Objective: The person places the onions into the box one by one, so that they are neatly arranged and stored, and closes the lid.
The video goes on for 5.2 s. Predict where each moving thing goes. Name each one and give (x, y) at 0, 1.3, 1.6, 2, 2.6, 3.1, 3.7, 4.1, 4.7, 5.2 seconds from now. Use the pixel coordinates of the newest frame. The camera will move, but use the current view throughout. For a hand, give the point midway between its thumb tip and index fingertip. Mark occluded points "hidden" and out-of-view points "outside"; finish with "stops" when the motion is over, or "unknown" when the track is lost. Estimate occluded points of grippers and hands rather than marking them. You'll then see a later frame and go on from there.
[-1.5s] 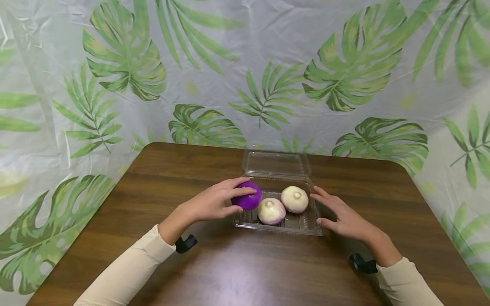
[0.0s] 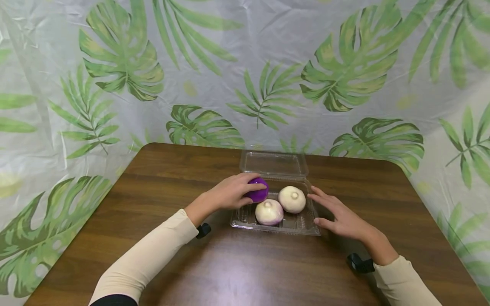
left hand: (262, 194) (261, 197) (261, 197) (261, 197) (260, 188) (234, 171) (237, 163) (239, 161) (246, 160) (245, 161)

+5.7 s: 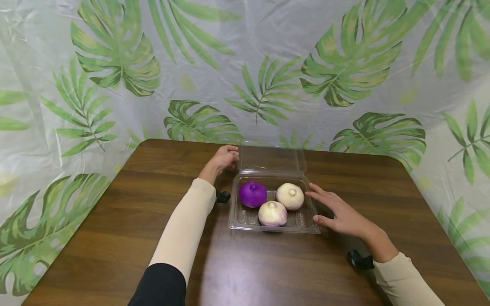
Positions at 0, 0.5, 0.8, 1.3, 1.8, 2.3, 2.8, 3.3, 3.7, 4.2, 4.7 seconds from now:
left hand: (242, 153) (243, 146) (242, 145) (242, 139) stops
right hand: (312, 204) (312, 205) (311, 205) (312, 205) (311, 206) (311, 207) (311, 207) (312, 204) (317, 183) (318, 146) (316, 142)

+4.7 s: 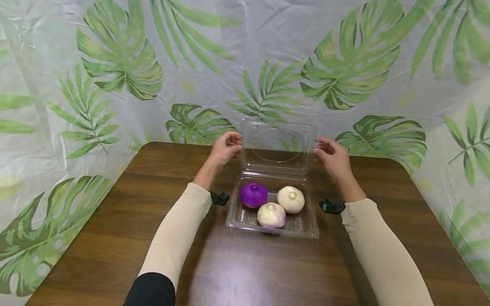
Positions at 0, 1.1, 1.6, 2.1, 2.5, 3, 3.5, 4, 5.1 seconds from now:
left hand: (245, 143) (241, 137) (239, 135) (242, 136) (242, 138) (241, 142) (239, 145) (240, 147) (239, 163)
right hand: (316, 144) (317, 148) (317, 150) (322, 153) (323, 146) (324, 147) (323, 150) (324, 151) (322, 172)

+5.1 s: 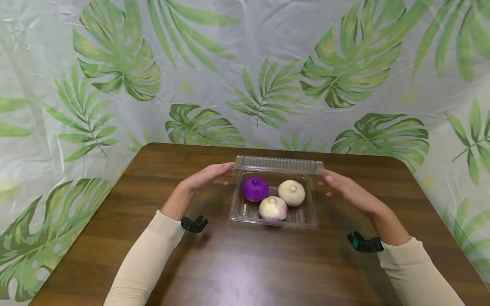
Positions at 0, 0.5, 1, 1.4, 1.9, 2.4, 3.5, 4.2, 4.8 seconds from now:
left hand: (239, 163) (238, 172) (238, 185) (239, 191) (238, 197) (239, 201) (240, 219) stops
right hand: (324, 172) (326, 182) (320, 195) (318, 199) (317, 204) (317, 210) (312, 226) stops

